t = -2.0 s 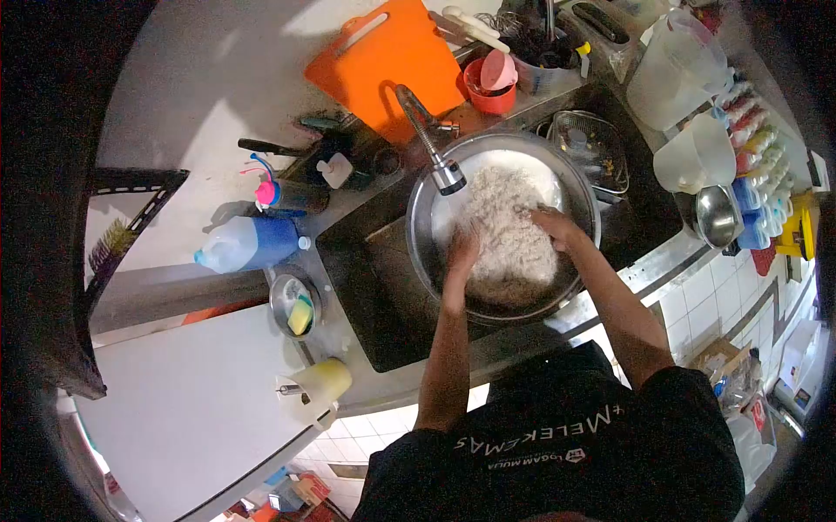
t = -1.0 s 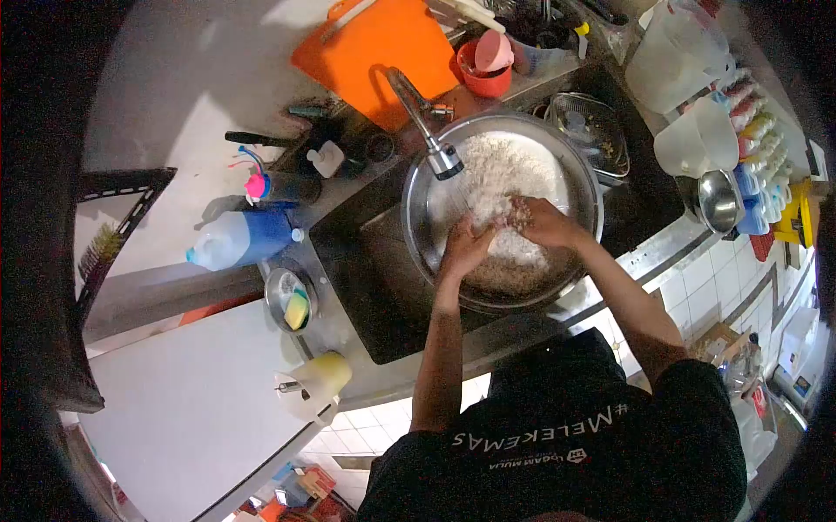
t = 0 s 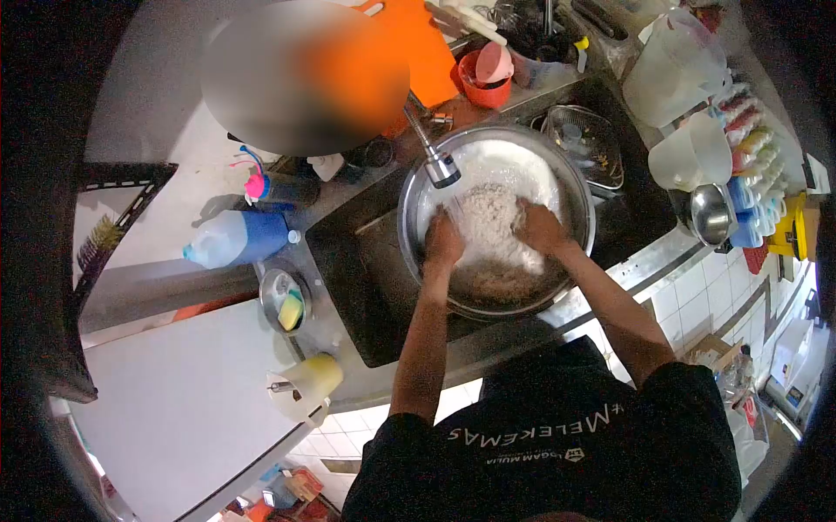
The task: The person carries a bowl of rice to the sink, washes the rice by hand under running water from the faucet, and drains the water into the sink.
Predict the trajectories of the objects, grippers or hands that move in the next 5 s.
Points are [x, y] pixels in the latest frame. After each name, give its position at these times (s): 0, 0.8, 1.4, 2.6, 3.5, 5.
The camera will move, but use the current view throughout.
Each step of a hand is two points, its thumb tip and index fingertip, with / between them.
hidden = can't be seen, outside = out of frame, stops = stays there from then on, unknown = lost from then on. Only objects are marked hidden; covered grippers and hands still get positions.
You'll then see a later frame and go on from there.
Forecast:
left hand: [456, 231]/[448, 206] [487, 249]/[474, 218] [472, 240]/[443, 217] [487, 234]/[434, 198] [493, 252]/[483, 225] [469, 217]/[438, 199]
right hand: [517, 232]/[520, 200] [529, 238]/[503, 215] [524, 225]/[527, 191] [513, 229]/[521, 175] [494, 243]/[490, 202] [511, 199]/[516, 175]

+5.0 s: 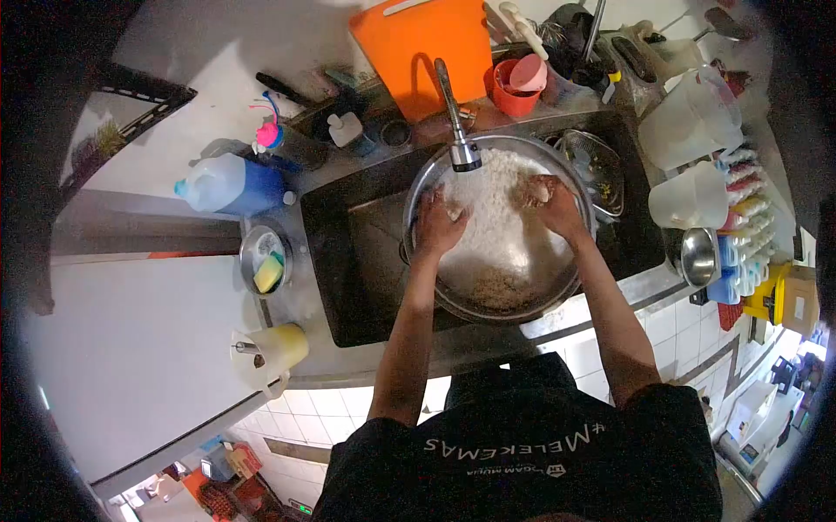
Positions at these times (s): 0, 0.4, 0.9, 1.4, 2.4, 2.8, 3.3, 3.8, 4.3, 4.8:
left hand: [477, 209]/[450, 187] [501, 235]/[490, 209] [476, 190]/[471, 178] [471, 214]/[461, 197] [472, 242]/[454, 214] [480, 239]/[464, 202] [487, 238]/[479, 229] [484, 231]/[456, 194] [498, 229]/[482, 222] [496, 192]/[478, 161]
right hand: [522, 200]/[531, 179] [510, 238]/[503, 210] [495, 193]/[497, 175] [518, 216]/[520, 189] [527, 237]/[523, 205] [514, 238]/[516, 213] [528, 220]/[521, 226] [526, 222]/[538, 200] [523, 228]/[513, 229] [491, 180]/[498, 162]

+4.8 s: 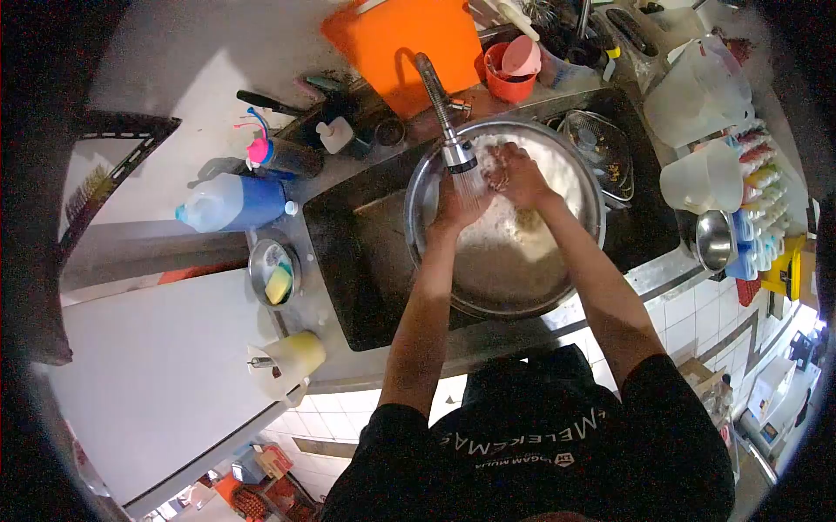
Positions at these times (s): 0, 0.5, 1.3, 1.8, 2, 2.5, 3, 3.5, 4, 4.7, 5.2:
large steel bowl of rice: [506, 218] [506, 218] [506, 218] [506, 218] [506, 218] [506, 218] [506, 218] [506, 218] [505, 219] [519, 226] [543, 259]
chrome gooseneck faucet: [440, 110] [440, 110] [440, 110] [440, 110] [440, 110] [440, 110] [440, 110] [436, 102] [390, 75] [401, 98] [401, 98]
left hand: [496, 189]/[474, 157] [485, 234]/[480, 205] [486, 208]/[466, 189] [488, 222]/[472, 188] [486, 216]/[468, 181] [438, 218]/[429, 198] [449, 176]/[478, 164] [465, 162]/[446, 149] [378, 133]/[369, 121] [427, 230]/[420, 211] [444, 263]/[442, 242]
right hand: [490, 175]/[496, 155] [516, 233]/[511, 198] [518, 206]/[520, 193] [525, 213]/[527, 196] [519, 220]/[514, 194] [470, 212]/[456, 192] [478, 217]/[473, 191] [603, 197]/[607, 178] [600, 198]/[599, 197] [615, 207]/[605, 212] [642, 240]/[637, 251]

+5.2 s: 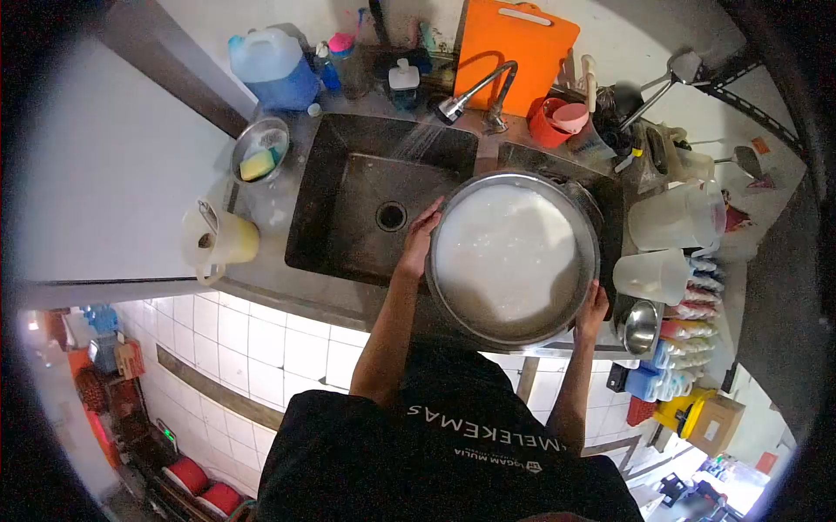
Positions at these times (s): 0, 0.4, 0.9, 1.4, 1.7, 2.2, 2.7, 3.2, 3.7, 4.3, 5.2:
left hand: [440, 213]/[444, 199] [440, 228]/[447, 216] [435, 210]/[445, 212] [434, 210]/[439, 211] [434, 210]/[441, 211] [436, 210]/[439, 207] [433, 209]/[437, 203] [436, 210]/[441, 206] [431, 210]/[435, 210] [435, 211]/[441, 210] [424, 201]/[435, 205]
right hand: [596, 280]/[586, 291] [606, 286]/[598, 295] [606, 279]/[600, 296] [606, 279]/[600, 288] [605, 279]/[599, 289] [606, 281]/[599, 286] [603, 282]/[599, 283] stops

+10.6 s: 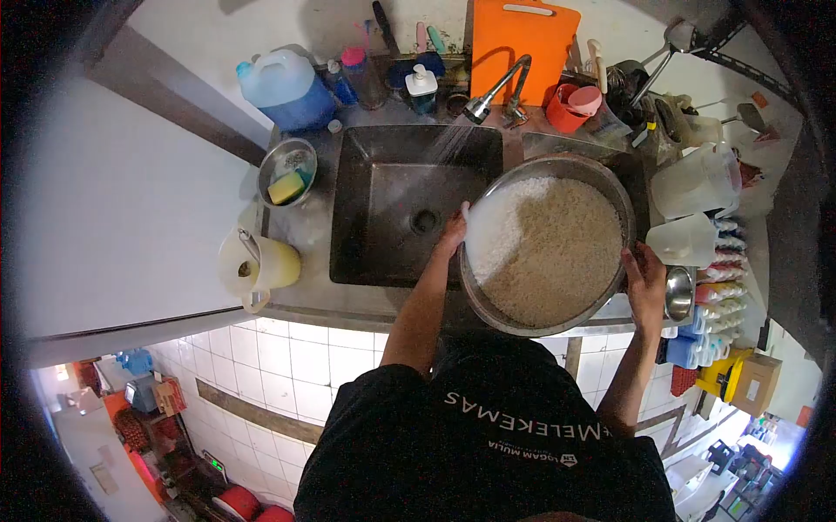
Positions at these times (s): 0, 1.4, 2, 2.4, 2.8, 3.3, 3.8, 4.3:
large steel bowl of rice: [549, 244] [542, 262] [562, 258] [558, 257] [553, 254] stops
left hand: [468, 202]/[476, 215] [480, 215]/[472, 213] [482, 215]/[487, 221] [481, 210]/[486, 209] [478, 209]/[483, 205] [475, 204]/[480, 212] [471, 205]/[481, 219] [469, 208]/[483, 219]
right hand: [627, 250]/[632, 246] [614, 255]/[599, 264] [647, 266]/[645, 288] [647, 265]/[642, 286] [641, 263]/[633, 269] [641, 260]/[633, 263] [638, 261]/[630, 268] [643, 256]/[629, 270]

